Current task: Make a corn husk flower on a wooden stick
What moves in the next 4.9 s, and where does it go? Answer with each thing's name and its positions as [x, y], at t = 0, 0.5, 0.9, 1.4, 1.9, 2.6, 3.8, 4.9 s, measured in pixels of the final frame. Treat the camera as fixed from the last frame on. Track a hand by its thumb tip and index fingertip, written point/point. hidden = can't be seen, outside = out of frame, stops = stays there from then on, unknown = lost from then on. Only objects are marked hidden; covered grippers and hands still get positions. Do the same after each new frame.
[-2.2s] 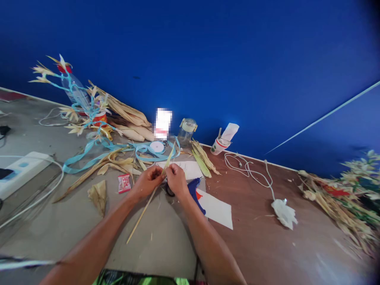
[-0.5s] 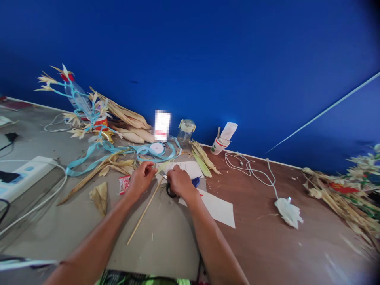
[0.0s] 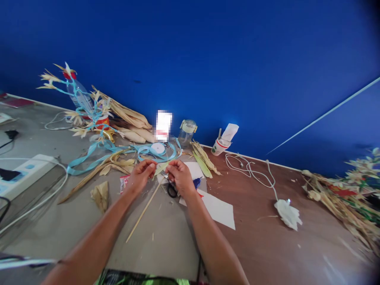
narrow green corn husk strip: hidden hidden hidden hidden hidden [197, 153] [166, 165] [162, 167]
left hand: [156, 164]/[157, 165] [157, 166]/[155, 167] [152, 162]/[149, 165] [161, 169]/[159, 170] [153, 163]/[150, 166] [156, 169]/[157, 170] [162, 171]/[161, 170] [157, 169]/[156, 172]
right hand: [168, 165]/[170, 166] [157, 175]/[159, 176] [158, 180]/[159, 181] [158, 177]/[159, 180] [164, 172]/[165, 174] [193, 154]/[199, 148] [163, 174]/[160, 168] [190, 174]/[188, 167]

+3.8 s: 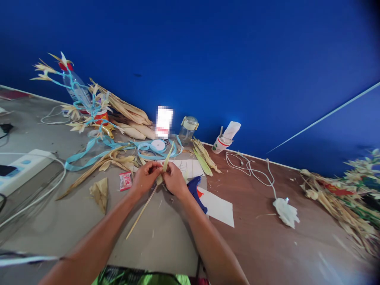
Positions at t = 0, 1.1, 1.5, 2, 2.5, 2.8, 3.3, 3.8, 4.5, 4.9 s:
cream corn husk piece: hidden [181, 166] [170, 171] [165, 168] [164, 168] [163, 167] [164, 168] [161, 169] [192, 152] [183, 157]
left hand: [162, 168]/[162, 167] [157, 167]/[156, 169] [165, 170]/[165, 169] [168, 172]/[162, 174] [164, 169]/[162, 171] [164, 168]/[162, 170] [164, 170]/[162, 171] [163, 171]/[162, 172] [155, 164]/[150, 167] [155, 164]/[154, 164]
right hand: [163, 171]/[160, 165] [190, 171]/[189, 164] [178, 160]/[181, 151] [164, 166]/[169, 161] [165, 167]/[167, 170] [161, 170]/[163, 171] [161, 169]/[163, 170] [159, 169]/[162, 172] [190, 154]/[190, 159] [179, 160]/[181, 153]

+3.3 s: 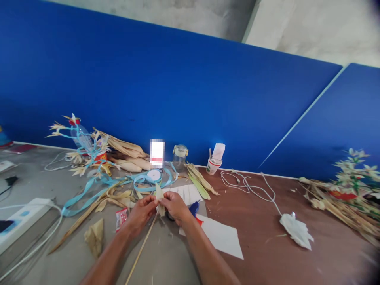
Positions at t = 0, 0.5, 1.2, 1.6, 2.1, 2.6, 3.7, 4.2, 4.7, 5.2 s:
cream corn husk piece: [160, 199] [157, 200] [185, 178] [177, 185] hidden hidden hidden hidden hidden hidden
thin cream husk sliver: hidden hidden [145, 194] [146, 194] [150, 196] [153, 199] [156, 198] [158, 199] [157, 199] [149, 195]
left hand: [160, 201]/[159, 203] [159, 203]/[158, 203] [150, 197]/[146, 200] [151, 196]/[150, 196] [153, 197]/[151, 195] [152, 195]/[152, 197] [157, 197]/[155, 203] [161, 199]/[156, 208] [161, 202]/[156, 210] [151, 192]/[148, 201]
right hand: [158, 200]/[159, 201] [155, 201]/[158, 203] [184, 181]/[185, 186] [173, 189]/[175, 181] [157, 197]/[155, 205] [164, 191]/[157, 208] [160, 197]/[159, 200] [161, 196]/[160, 199] [160, 196]/[158, 197] [163, 170]/[162, 160]

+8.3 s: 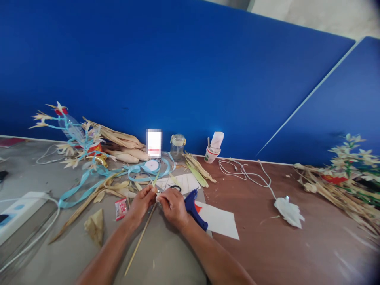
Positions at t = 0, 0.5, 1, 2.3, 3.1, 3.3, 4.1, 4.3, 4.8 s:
left hand: [158, 189]/[155, 194] [160, 191]/[158, 200] [162, 194]/[159, 201] [161, 193]/[160, 194] [162, 193]/[161, 200] [161, 193]/[161, 200] stops
right hand: [160, 197]/[158, 200] [161, 193]/[162, 198] [158, 197]/[160, 190] [161, 191]/[162, 189] [163, 190]/[165, 195] [164, 189]/[165, 195] [159, 195]/[162, 199] [161, 192]/[163, 197] [161, 194]/[164, 196]

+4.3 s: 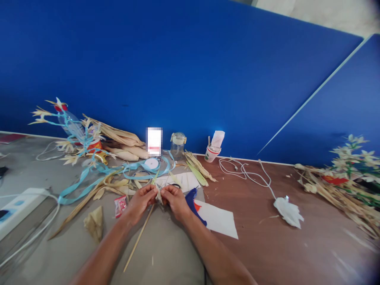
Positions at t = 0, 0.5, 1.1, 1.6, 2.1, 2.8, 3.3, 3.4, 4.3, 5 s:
thin cream husk sliver: [159, 193] [160, 193] [159, 193] [161, 192] [162, 190] [161, 189] [161, 191] [161, 191] [161, 192] [132, 187]
left hand: [159, 189]/[158, 195] [160, 189]/[157, 196] [161, 191]/[160, 195] [163, 192]/[160, 196] [162, 192]/[160, 196] [160, 190]/[158, 196] [162, 191]/[159, 195] [162, 191]/[160, 195] [164, 193]/[160, 196] [130, 182]/[127, 185]
right hand: [161, 190]/[162, 196] [160, 192]/[163, 195] [160, 192]/[164, 193] [161, 190]/[165, 192] [162, 189]/[163, 193] [161, 192]/[163, 195] [162, 194]/[162, 195] [162, 193]/[163, 195] [163, 194]/[164, 197] [172, 183]/[175, 187]

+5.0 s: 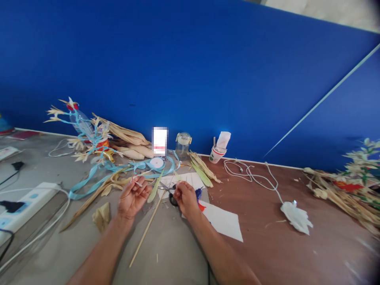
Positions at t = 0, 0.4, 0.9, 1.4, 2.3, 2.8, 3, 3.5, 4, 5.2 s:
thin cream husk sliver: [139, 184] [156, 186] [165, 187] [162, 189] [160, 187] [162, 189] [163, 189] [164, 188] [167, 190] [164, 195]
left hand: [138, 180]/[134, 183] [154, 181]/[150, 186] [165, 188]/[162, 187] [164, 190]/[164, 189] [160, 186]/[156, 189] [161, 186]/[157, 189] [161, 186]/[157, 190] [162, 186]/[160, 188] [168, 188]/[165, 194] [168, 203]/[162, 205]
right hand: [178, 182]/[180, 187] [169, 186]/[168, 187] [162, 193]/[165, 193] [162, 196]/[165, 197] [165, 194]/[160, 189] [166, 193]/[162, 194] [166, 192]/[164, 195] [170, 187]/[166, 201] [171, 184]/[169, 201] [163, 196]/[162, 199]

